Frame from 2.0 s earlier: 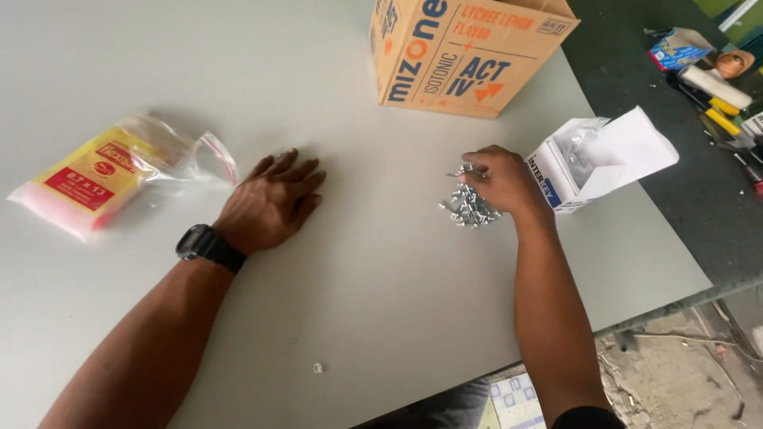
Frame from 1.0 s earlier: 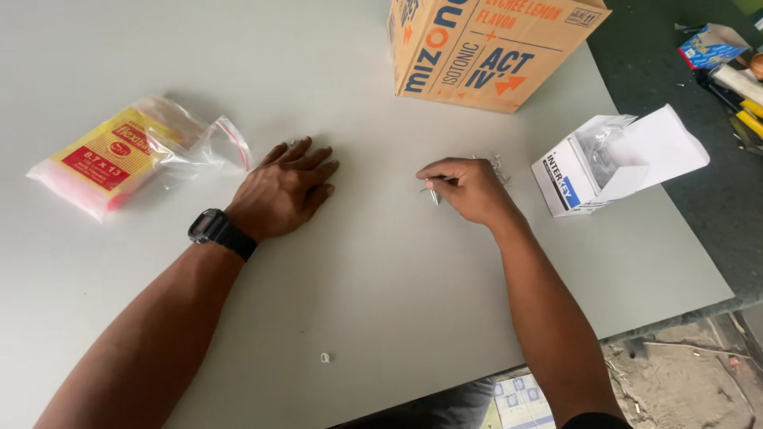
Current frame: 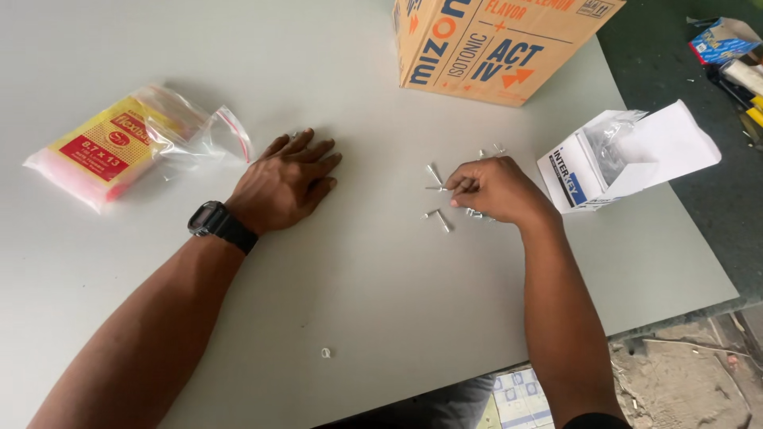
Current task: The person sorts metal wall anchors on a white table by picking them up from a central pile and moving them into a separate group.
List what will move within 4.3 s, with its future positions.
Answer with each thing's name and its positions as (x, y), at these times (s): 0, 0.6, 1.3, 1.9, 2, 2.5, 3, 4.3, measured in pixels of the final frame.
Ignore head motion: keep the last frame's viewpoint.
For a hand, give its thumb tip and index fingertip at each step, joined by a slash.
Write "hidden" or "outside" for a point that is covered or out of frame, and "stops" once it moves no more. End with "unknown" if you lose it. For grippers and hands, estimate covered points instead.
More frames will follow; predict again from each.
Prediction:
small bunch of metal anchors: (438, 200) (438, 200) (425, 203) (428, 195) (424, 197) (418, 196) (404, 193) hidden
left hand: (332, 182)/(343, 158) (333, 182)/(342, 158) (334, 183)/(343, 159) (330, 160)/(341, 141) (316, 143)/(329, 115) (277, 111)/(289, 93) (288, 114)/(313, 103) (335, 196)/(343, 169)
right hand: (456, 215)/(449, 206) (451, 232)/(444, 211) (425, 204)/(420, 190) (431, 217)/(421, 189) (428, 214)/(418, 187) (431, 222)/(437, 193) (408, 209)/(405, 190) (503, 159)/(501, 144)

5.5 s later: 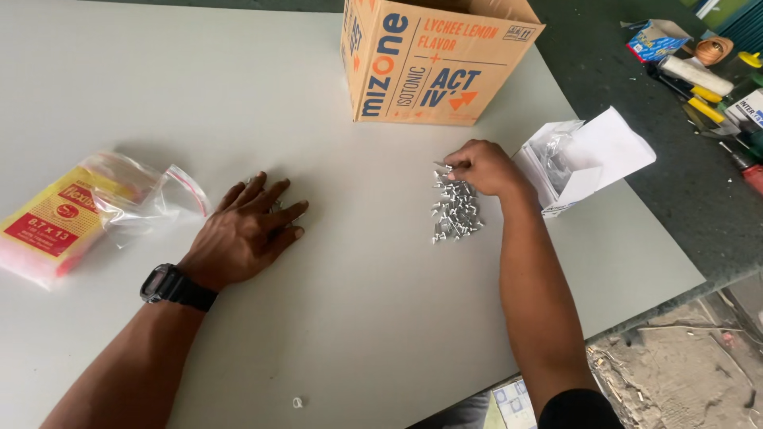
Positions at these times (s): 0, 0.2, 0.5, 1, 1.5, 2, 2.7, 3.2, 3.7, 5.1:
small bunch of metal anchors: (445, 170) (441, 170) (437, 166) (431, 163) (390, 174) (351, 195) (323, 213) (329, 221) (329, 220) hidden
left hand: (299, 232)/(305, 208) (297, 232)/(303, 207) (297, 231)/(304, 208) (296, 231)/(305, 206) (268, 167)/(270, 140) (184, 149)/(215, 134) (186, 148)/(218, 136) (183, 150)/(217, 139) (209, 152)/(232, 136) (302, 233)/(310, 204)
right hand: (454, 174)/(446, 164) (451, 170)/(444, 161) (444, 162)/(435, 157) (433, 164)/(427, 157) (400, 188)/(395, 181) (345, 206)/(343, 208) (347, 216)/(330, 195) (353, 236)/(333, 197) (329, 240)/(326, 207) (451, 187)/(445, 177)

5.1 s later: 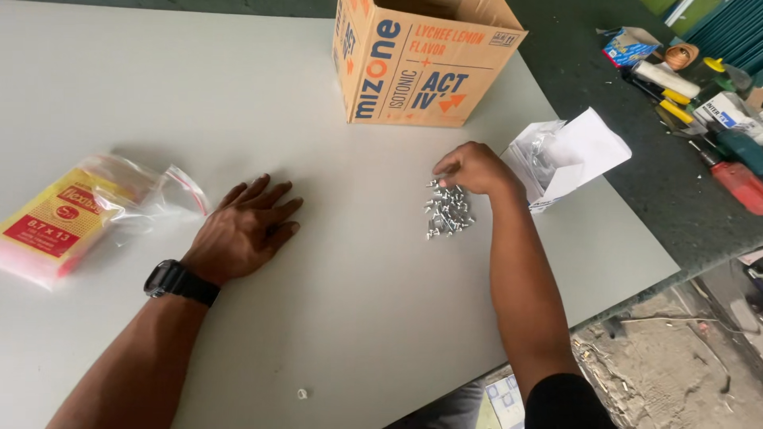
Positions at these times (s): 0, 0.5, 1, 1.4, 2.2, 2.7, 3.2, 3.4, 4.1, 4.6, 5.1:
small bunch of metal anchors: (438, 182) (406, 190) (392, 196) (392, 192) (390, 193) (390, 193) (384, 197) (370, 201) stops
left hand: (297, 231)/(305, 204) (295, 226)/(304, 201) (292, 227)/(299, 202) (293, 226)/(299, 201) (291, 227)/(298, 201) (292, 227)/(298, 201) (277, 196)/(278, 162) (262, 176)/(261, 147) (250, 179)/(250, 150) stops
right hand: (440, 186)/(434, 177) (401, 187)/(394, 186) (406, 187)/(398, 186) (409, 189)/(404, 188) (407, 189)/(411, 182) (411, 182)/(406, 175) (393, 208)/(382, 192) (383, 213)/(372, 198) (371, 204)/(362, 195) stops

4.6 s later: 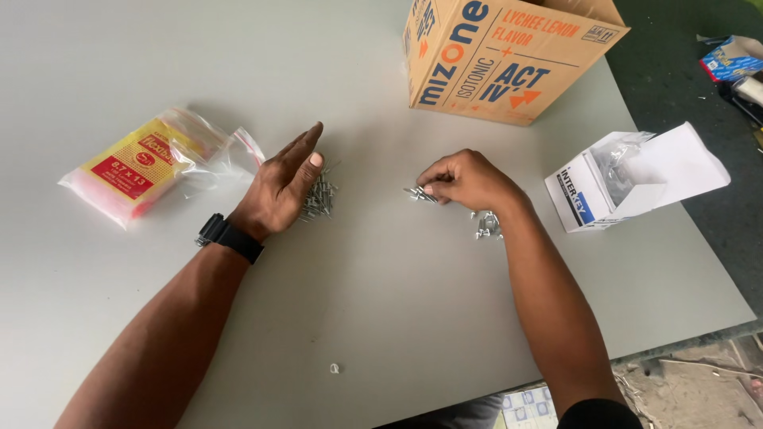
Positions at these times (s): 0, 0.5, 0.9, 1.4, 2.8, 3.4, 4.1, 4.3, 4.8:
small bunch of metal anchors: (420, 193) (421, 193) (407, 196) (334, 185) hidden hidden hidden hidden hidden
left hand: (319, 153)/(321, 123) (321, 153)/(320, 125) (320, 142)/(336, 123) (312, 155)/(318, 131) (345, 209)/(352, 181) stops
right hand: (428, 191)/(419, 182) (429, 195)/(420, 184) (417, 214)/(412, 195) (331, 194)/(330, 182) (499, 187)/(493, 181) (491, 180)/(486, 174) (495, 187)/(499, 179) (490, 190)/(492, 181) (487, 189)/(487, 181)

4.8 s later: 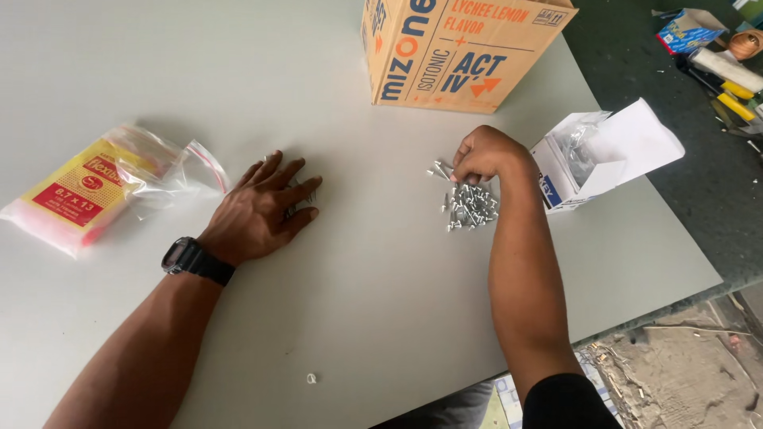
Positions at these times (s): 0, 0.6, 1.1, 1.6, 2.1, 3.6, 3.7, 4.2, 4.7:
small bunch of metal anchors: (441, 170) (441, 169) (434, 170) (350, 184) hidden hidden hidden hidden hidden
left hand: (311, 215)/(316, 183) (311, 214)/(316, 184) (316, 197)/(317, 159) (272, 162)/(260, 119) (309, 226)/(285, 153) (318, 222)/(319, 173) stops
right hand: (457, 180)/(457, 172) (449, 164)/(453, 151) (439, 186)/(438, 169) (347, 184)/(343, 181) (298, 180)/(297, 174) (479, 180)/(475, 165) (484, 176)/(481, 159) (473, 175)/(465, 171) (473, 164)/(468, 162)

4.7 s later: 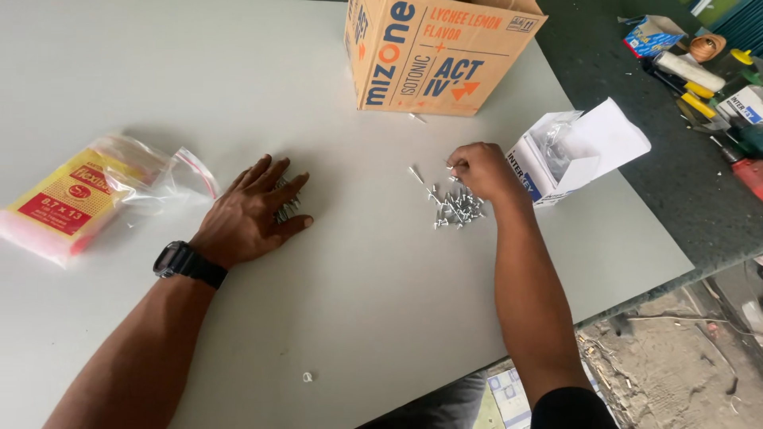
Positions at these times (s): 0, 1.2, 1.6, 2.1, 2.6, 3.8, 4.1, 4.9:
left hand: (308, 225)/(306, 177) (306, 224)/(303, 176) (307, 226)/(302, 177) (308, 225)/(304, 177) (309, 224)/(302, 176) (306, 225)/(299, 175) (309, 224)/(300, 177) (273, 149)/(274, 133)
right hand: (457, 167)/(451, 165) (421, 170)/(413, 163) (423, 167)/(420, 155) (425, 149)/(418, 141) (427, 133)/(415, 123) (417, 172)/(407, 163) (417, 175)/(407, 167) (415, 187)/(407, 180)

